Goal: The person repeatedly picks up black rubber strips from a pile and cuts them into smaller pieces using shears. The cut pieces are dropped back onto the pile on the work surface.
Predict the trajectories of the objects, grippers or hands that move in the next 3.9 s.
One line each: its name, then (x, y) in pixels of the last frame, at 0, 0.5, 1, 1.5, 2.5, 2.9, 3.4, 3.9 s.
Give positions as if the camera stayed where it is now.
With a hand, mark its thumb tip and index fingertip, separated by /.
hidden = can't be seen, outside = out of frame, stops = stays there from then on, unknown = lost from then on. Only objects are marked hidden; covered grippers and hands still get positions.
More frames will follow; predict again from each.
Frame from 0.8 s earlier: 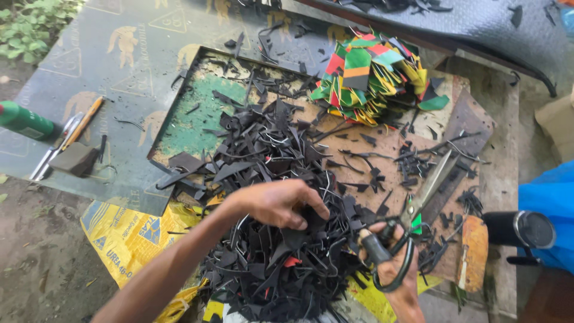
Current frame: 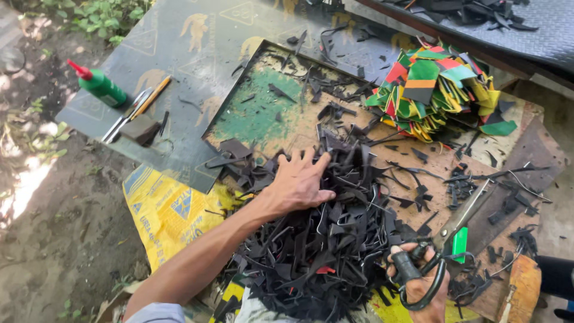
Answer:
large black-handled shears: (442, 240) (421, 235) (376, 239) (364, 248) (370, 248) (374, 248) stops
flat black rubber piece: (233, 148) (243, 148) (327, 163) (358, 166) (374, 183) (377, 186) (380, 188) (378, 192)
left hand: (334, 197)/(328, 151) (244, 142)/(236, 133) (321, 171)/(319, 153) (354, 176)/(357, 151) (373, 197)/(373, 163) (378, 201)/(376, 166) (380, 201)/(379, 167) (379, 207)/(381, 170)
right hand: (397, 253)/(403, 247) (383, 250)/(384, 241) (361, 253)/(351, 257) (332, 276)/(343, 256) (337, 267)/(350, 253) (340, 264)/(352, 254) (339, 266)/(354, 258) (351, 264)/(357, 266)

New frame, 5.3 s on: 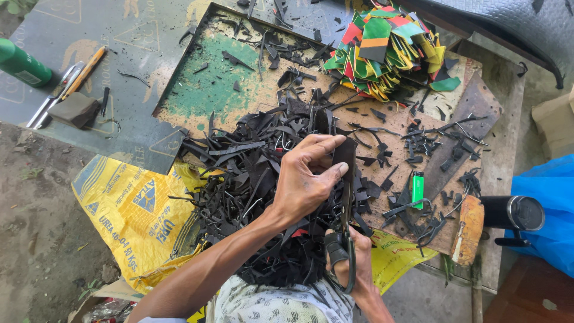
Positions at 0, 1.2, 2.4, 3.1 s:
large black-handled shears: (346, 218) (379, 219) (356, 191) (385, 173)
flat black rubber piece: (344, 156) (328, 139) (323, 198) (334, 183)
left hand: (345, 168)/(345, 138) (321, 129)/(329, 108) (312, 189)/(320, 182) (324, 176)/(327, 170)
right hand: (332, 234)/(329, 242) (371, 227)/(360, 246) (348, 204)/(337, 214) (365, 186)/(355, 191)

